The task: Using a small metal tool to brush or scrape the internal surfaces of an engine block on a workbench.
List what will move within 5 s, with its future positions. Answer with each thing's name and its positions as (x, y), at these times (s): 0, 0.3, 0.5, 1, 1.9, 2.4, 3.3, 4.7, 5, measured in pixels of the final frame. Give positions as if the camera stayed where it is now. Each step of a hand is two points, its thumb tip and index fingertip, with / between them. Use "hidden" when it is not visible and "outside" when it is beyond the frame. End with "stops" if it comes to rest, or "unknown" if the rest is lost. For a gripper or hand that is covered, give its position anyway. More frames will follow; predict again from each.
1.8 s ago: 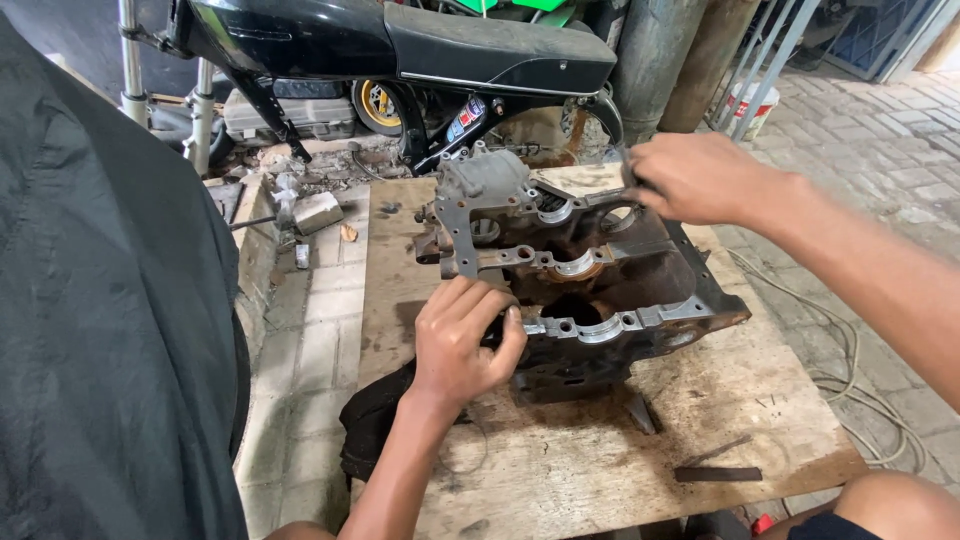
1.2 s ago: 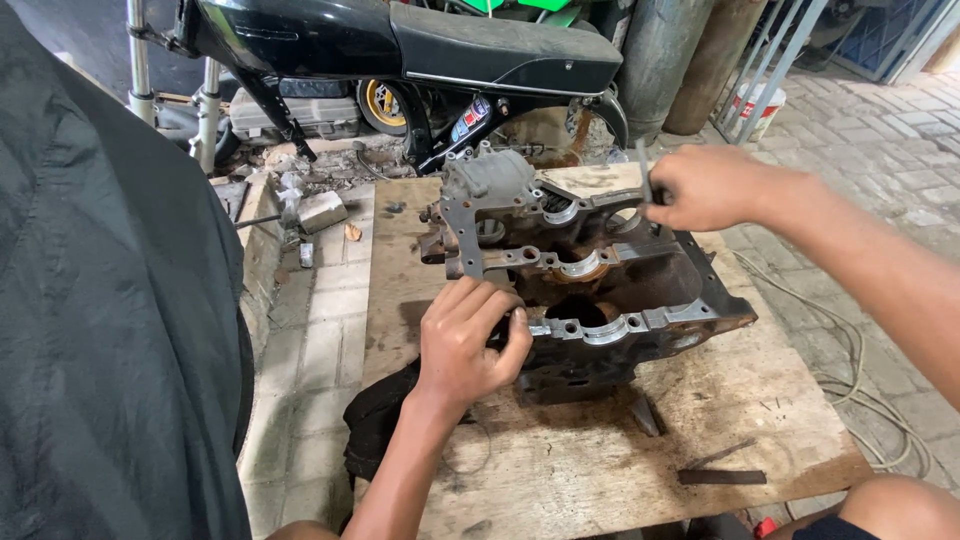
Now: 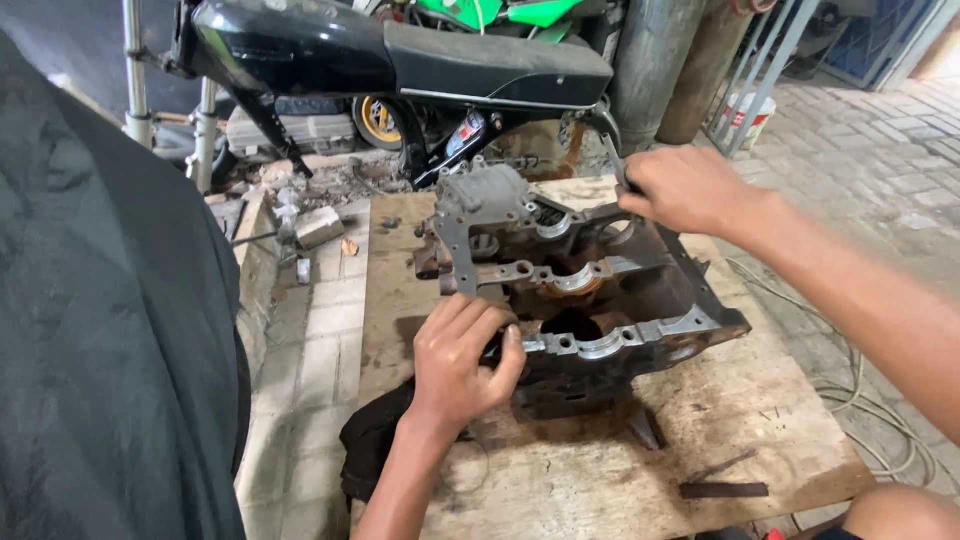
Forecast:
thin metal scraper tool: (619, 174) (618, 188) (626, 193) (602, 200) (620, 195) (622, 192) (726, 159) (696, 169) (684, 173)
right hand: (611, 205)/(652, 200) (612, 216)/(647, 213) (621, 226)/(654, 224) (604, 227)/(635, 225) (615, 225)/(655, 230) (617, 229)/(655, 224) (681, 186)/(672, 187) (667, 194)/(644, 204) (653, 191)/(629, 195)

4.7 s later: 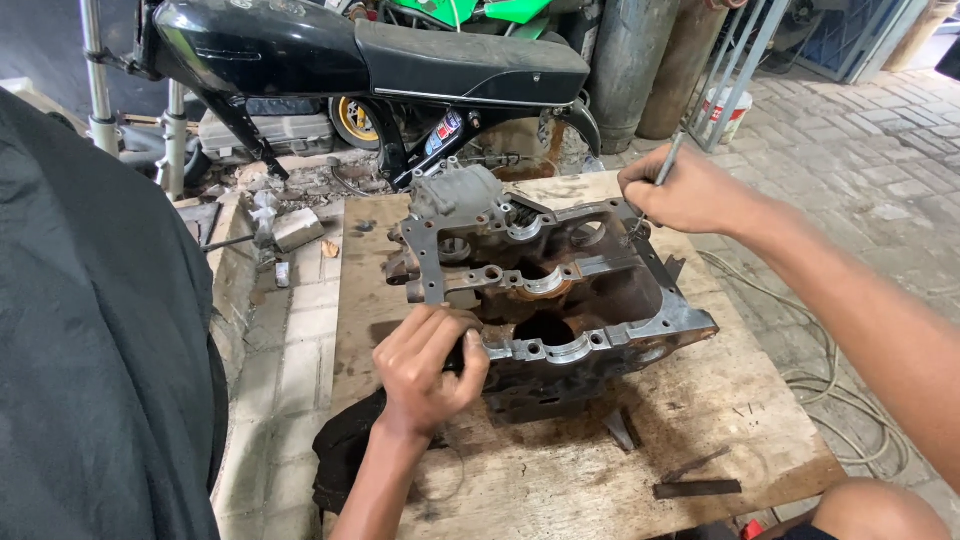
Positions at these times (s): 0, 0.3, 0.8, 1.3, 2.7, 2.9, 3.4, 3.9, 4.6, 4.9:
thin metal scraper tool: (663, 170) (652, 174) (618, 186) (599, 171) (602, 177) (593, 188) (589, 164) (599, 183) (628, 172) (657, 165)
right hand: (636, 195)/(613, 205) (621, 192)/(599, 196) (596, 205)/(584, 210) (586, 202)/(605, 215) (585, 199)/(597, 210) (586, 207)/(607, 218) (573, 204)/(604, 198) (584, 188)/(579, 191) (600, 182)/(644, 213) (618, 161)/(612, 168)

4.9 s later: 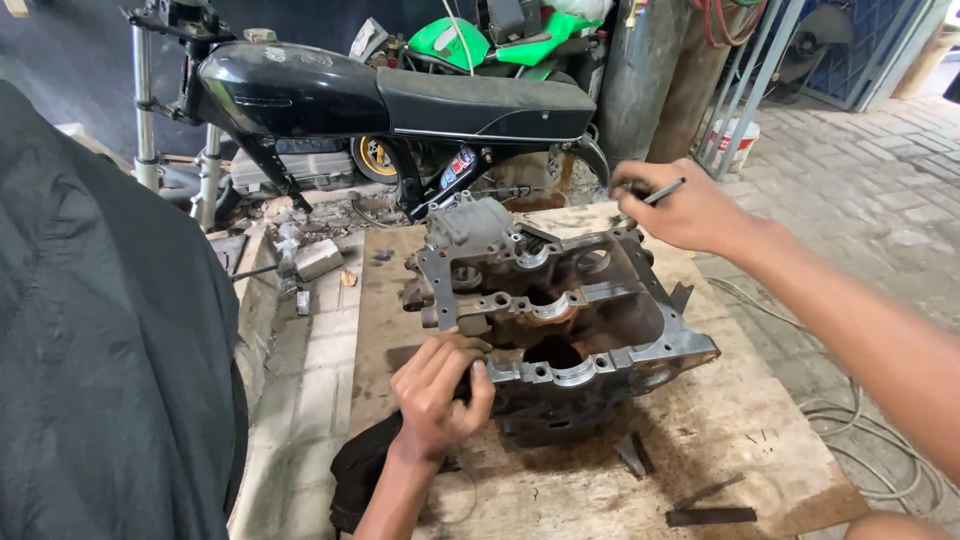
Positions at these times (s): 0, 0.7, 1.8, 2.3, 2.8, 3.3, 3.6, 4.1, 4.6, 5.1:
thin metal scraper tool: (655, 197) (634, 201) (599, 201) (605, 201) (620, 200) (612, 187) (652, 225) (643, 195) (628, 203) (635, 188)
right hand: (619, 194)/(613, 200) (613, 213)/(598, 212) (584, 225)/(609, 246) (597, 211)/(618, 236) (616, 226)/(631, 240) (600, 205)/(590, 222) (640, 232)/(631, 239) (623, 206)/(630, 230) (609, 210)/(624, 236) (620, 204)/(643, 223)

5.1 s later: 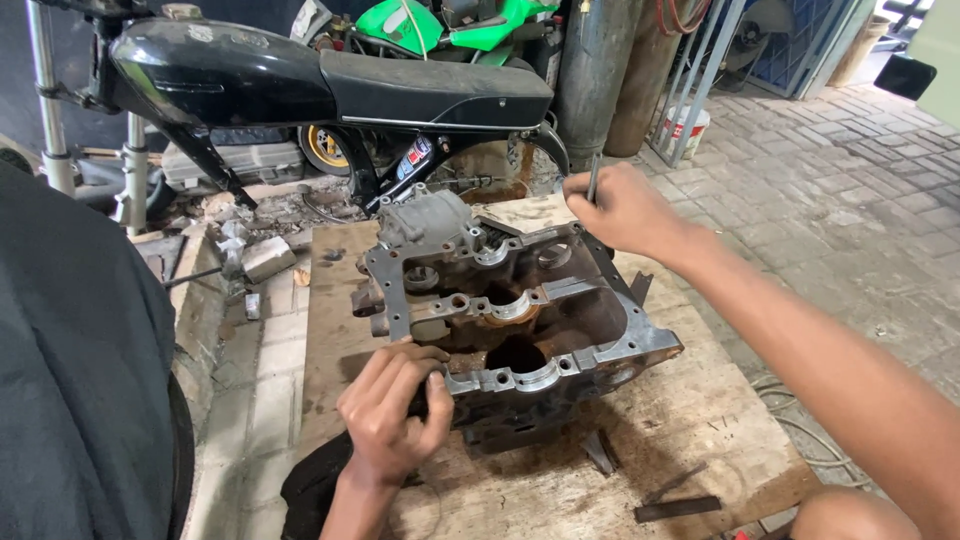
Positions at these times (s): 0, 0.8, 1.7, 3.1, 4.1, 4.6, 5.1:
thin metal scraper tool: (593, 181) (589, 186) (534, 203) (539, 224) (545, 200) (560, 185) (574, 174)
right hand: (578, 199)/(602, 219) (572, 208)/(596, 230) (538, 221)/(576, 226) (545, 250)/(577, 254) (548, 238)/(589, 240) (551, 216)/(591, 232) (562, 205)/(567, 215)

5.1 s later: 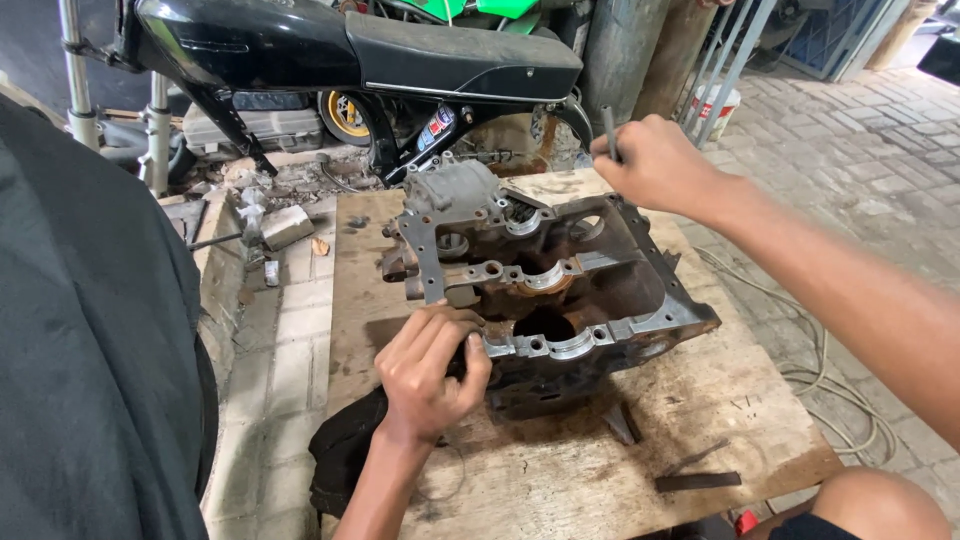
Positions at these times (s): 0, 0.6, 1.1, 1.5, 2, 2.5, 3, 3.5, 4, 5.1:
thin metal scraper tool: (612, 139) (626, 149) (611, 155) (564, 183) (565, 194) (563, 181) (566, 161) (582, 169) (567, 165) (666, 160)
right hand: (598, 172)/(601, 183) (613, 176)/(655, 189) (598, 183)/(637, 209) (569, 204)/(601, 205) (564, 212)/(597, 204) (569, 211)/(594, 211) (568, 187)/(599, 188) (585, 201)/(616, 207) (572, 187)/(608, 186) (645, 168)/(688, 195)

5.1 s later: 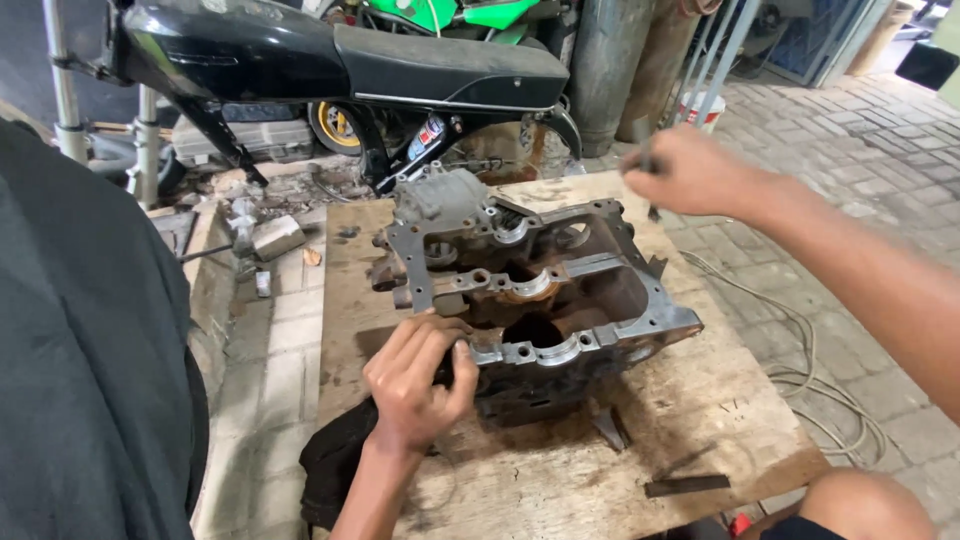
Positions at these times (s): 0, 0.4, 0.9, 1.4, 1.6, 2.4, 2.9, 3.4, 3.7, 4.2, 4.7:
thin metal scraper tool: (648, 165) (720, 131) (632, 180) (585, 169) (578, 168) (597, 160) (601, 160) (597, 172) (604, 162) (621, 156) (608, 160)
right hand: (629, 173)/(670, 200) (663, 128)/(655, 129) (608, 192)/(639, 217) (572, 198)/(626, 205) (572, 190)/(621, 197) (583, 186)/(611, 219) (581, 191)/(608, 219) (577, 187)/(583, 206) (585, 177)/(583, 208) (598, 187)/(591, 195) (590, 182)/(582, 195)

